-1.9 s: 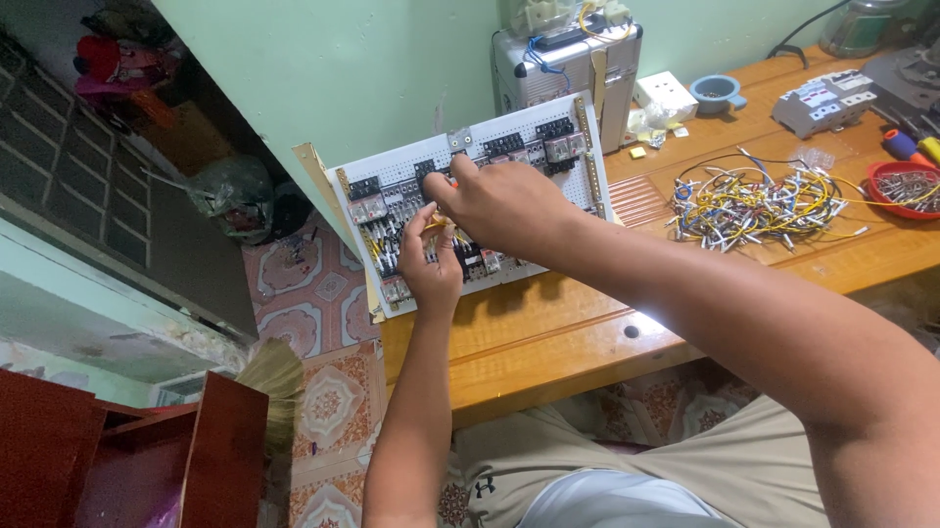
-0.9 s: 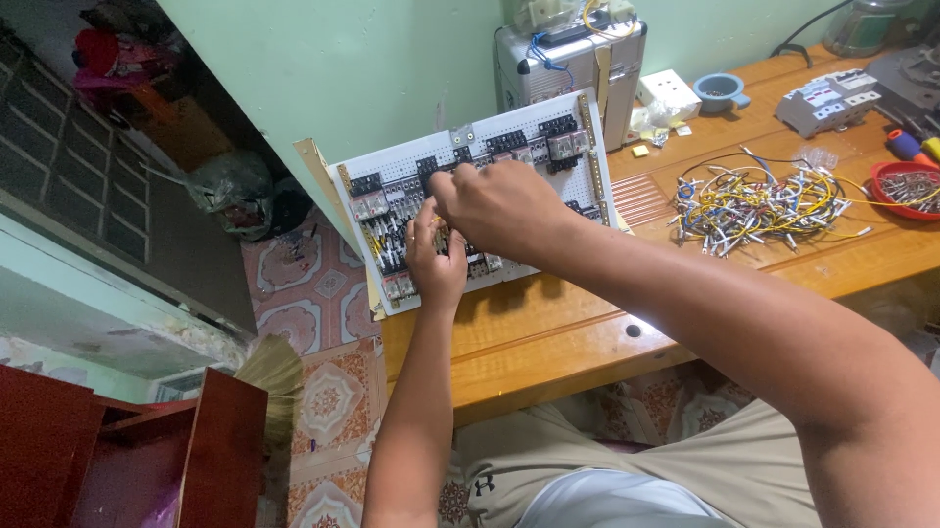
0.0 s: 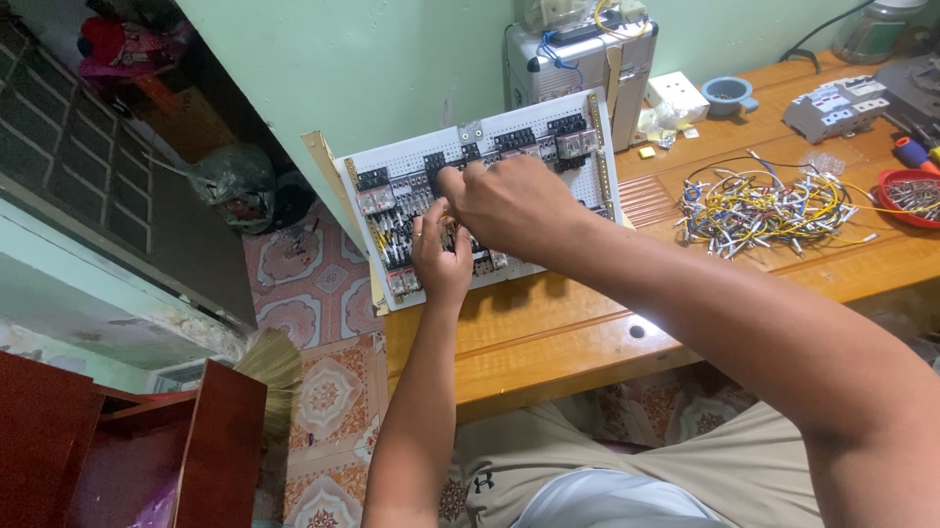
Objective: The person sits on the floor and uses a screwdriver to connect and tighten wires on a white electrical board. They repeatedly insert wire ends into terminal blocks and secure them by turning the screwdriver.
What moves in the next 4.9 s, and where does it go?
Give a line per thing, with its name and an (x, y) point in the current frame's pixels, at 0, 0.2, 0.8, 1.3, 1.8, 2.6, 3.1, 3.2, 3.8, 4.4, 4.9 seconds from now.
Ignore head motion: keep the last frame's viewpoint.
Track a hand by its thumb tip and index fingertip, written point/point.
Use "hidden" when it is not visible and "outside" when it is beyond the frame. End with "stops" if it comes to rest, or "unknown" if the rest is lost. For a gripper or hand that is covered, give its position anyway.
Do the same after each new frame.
right hand: (459, 197)/(471, 191) (438, 201)/(449, 194) (486, 249)/(506, 241) (486, 267)/(501, 256) (474, 293)/(493, 268) (478, 296)/(460, 286) (484, 285)/(463, 276) (483, 284)/(458, 277) (491, 272)/(474, 256) (484, 274)/(462, 259) (491, 278)/(469, 264)

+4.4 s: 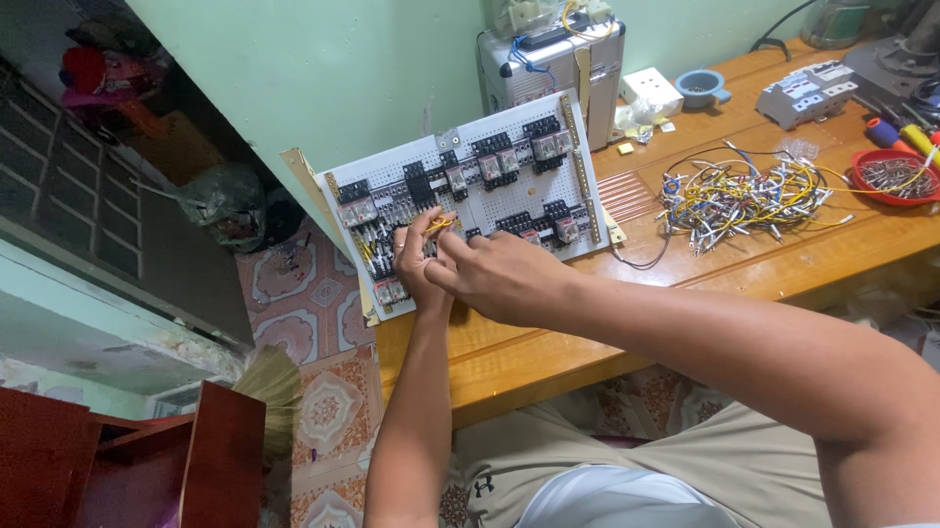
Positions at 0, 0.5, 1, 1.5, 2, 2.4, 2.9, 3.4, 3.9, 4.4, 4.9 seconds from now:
screwdriver with blue and orange handle: hidden hidden hidden hidden (460, 249) (546, 278) (625, 293) (632, 297) (649, 291) (682, 279) (645, 294)
short yellow wire with white ends: (438, 226) (438, 225) (439, 224) (439, 226) (442, 225) (442, 224) (437, 222) (579, 171) (704, 159) hidden hidden
left hand: (452, 233)/(437, 212) (450, 231)/(438, 212) (452, 229)/(436, 211) (452, 227)/(440, 212) (453, 224)/(442, 213) (452, 221)/(443, 210) (449, 219)/(437, 210) (596, 175)/(590, 153) (711, 142)/(706, 147) (734, 173)/(732, 166) (692, 206)/(701, 173)
right hand: (465, 279)/(443, 266) (472, 282)/(450, 270) (468, 288)/(445, 277) (464, 283)/(454, 278) (468, 287)/(465, 278) (551, 274)/(556, 264) (632, 275)/(633, 275) (638, 278)/(638, 279) (651, 277)/(650, 280) (653, 279)/(658, 285) (651, 271)/(650, 276)

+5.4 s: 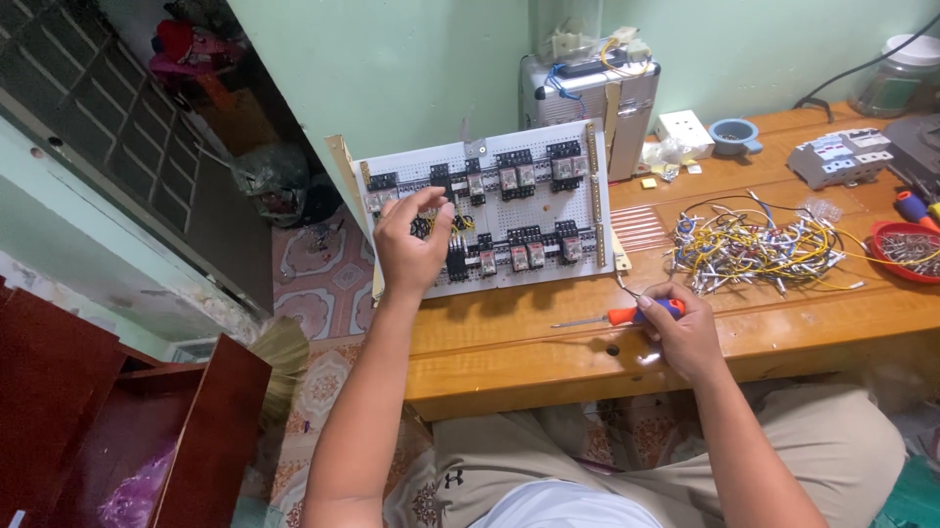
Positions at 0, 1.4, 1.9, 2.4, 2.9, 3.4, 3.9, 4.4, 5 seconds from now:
screwdriver with blue and orange handle: (627, 314) (627, 313) (627, 314) (626, 313) (610, 280) (463, 200) (452, 192) (444, 196) (434, 200)
left hand: (444, 204)/(444, 191) (474, 231)/(460, 216) (477, 222)/(473, 223) (460, 217)/(457, 220) (466, 217)/(459, 220) (471, 219)/(464, 222) (469, 219)/(463, 223) (451, 221)/(462, 238) (460, 224)/(463, 219)
right hand: (641, 299)/(641, 302) (643, 300)/(642, 303) (643, 300)/(642, 303) (642, 299)/(642, 302) (621, 281)/(630, 268) (472, 205)/(470, 197) (461, 211)/(463, 213) (433, 206)/(451, 203) (438, 214)/(426, 202)

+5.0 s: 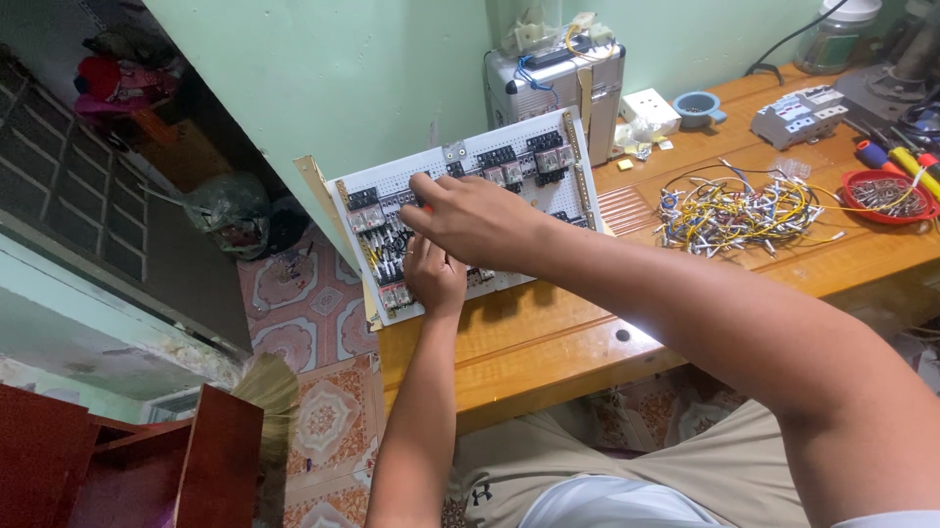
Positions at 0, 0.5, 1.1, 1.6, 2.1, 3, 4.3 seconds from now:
screwdriver with blue and orange handle: (426, 210) (441, 194) (439, 194) (441, 194) hidden hidden (477, 279)
left hand: (450, 231)/(452, 225) (462, 236)/(462, 236) (465, 241)/(467, 248) (457, 239)/(463, 248) (462, 242)/(465, 251) (450, 230)/(448, 224) (456, 228)/(452, 226)
right hand: (433, 223)/(418, 213) (445, 206)/(432, 200) (440, 212)/(435, 201) (448, 212)/(442, 200) (444, 215)/(423, 205) (463, 241)/(480, 236) (483, 305)/(486, 298)

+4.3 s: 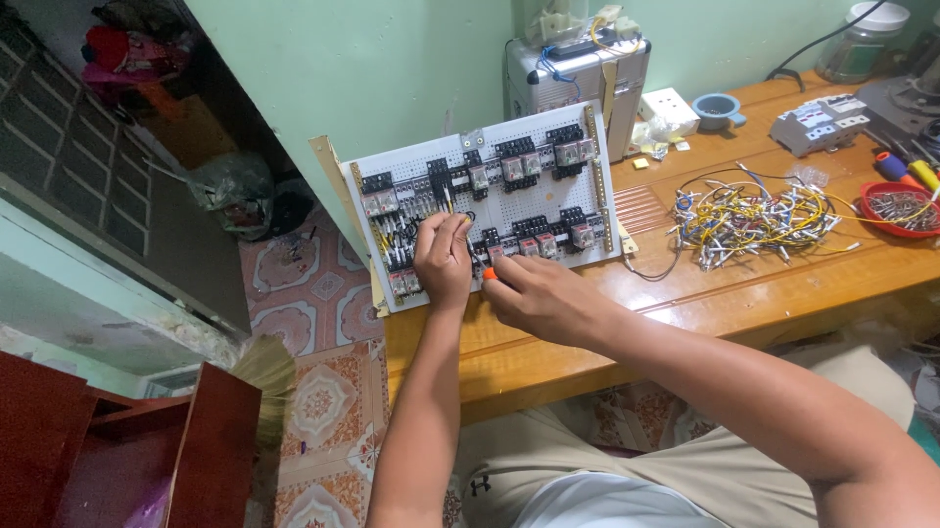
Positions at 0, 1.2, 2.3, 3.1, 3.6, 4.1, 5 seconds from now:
right hand: (494, 299)/(498, 293) (490, 299)/(497, 284) (479, 294)/(461, 277) (488, 289)/(462, 270) (491, 288)/(469, 268) (492, 288)/(470, 271) (482, 284)/(457, 256)

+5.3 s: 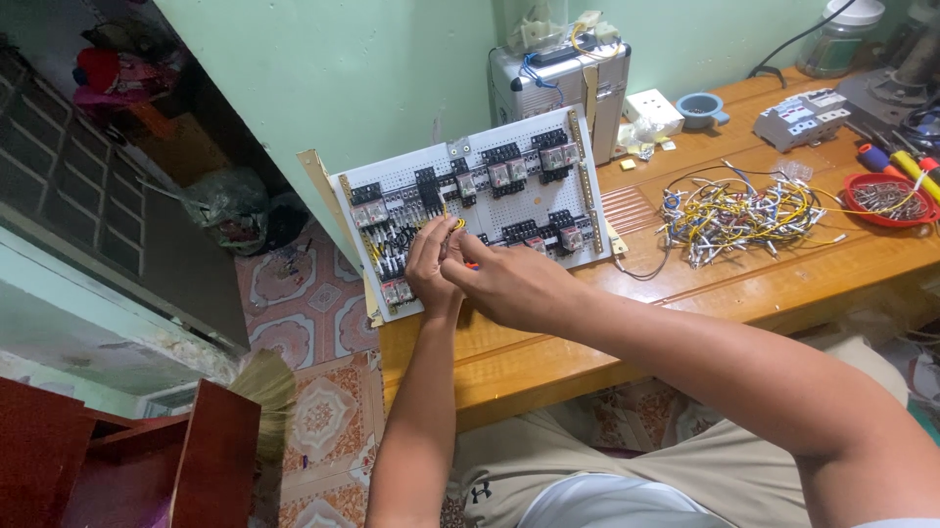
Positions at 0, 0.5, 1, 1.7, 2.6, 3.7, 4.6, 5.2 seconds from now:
screwdriver with blue and orange handle: (472, 265) (474, 273) (477, 282) (663, 312) (673, 309) (660, 308) stops
short yellow wire with white ends: (457, 223) (458, 224) (457, 223) (469, 225) (727, 205) hidden hidden hidden
left hand: (459, 231)/(455, 220) (462, 230)/(455, 221) (461, 231)/(455, 221) (459, 226)/(459, 220) (733, 203)/(733, 184) (428, 234)/(432, 223) (433, 236)/(430, 233) (456, 229)/(447, 222)
right hand: (476, 291)/(448, 260) (479, 283)/(455, 266) (477, 296)/(462, 284) (672, 284)/(676, 285) (684, 284)/(685, 288) stops

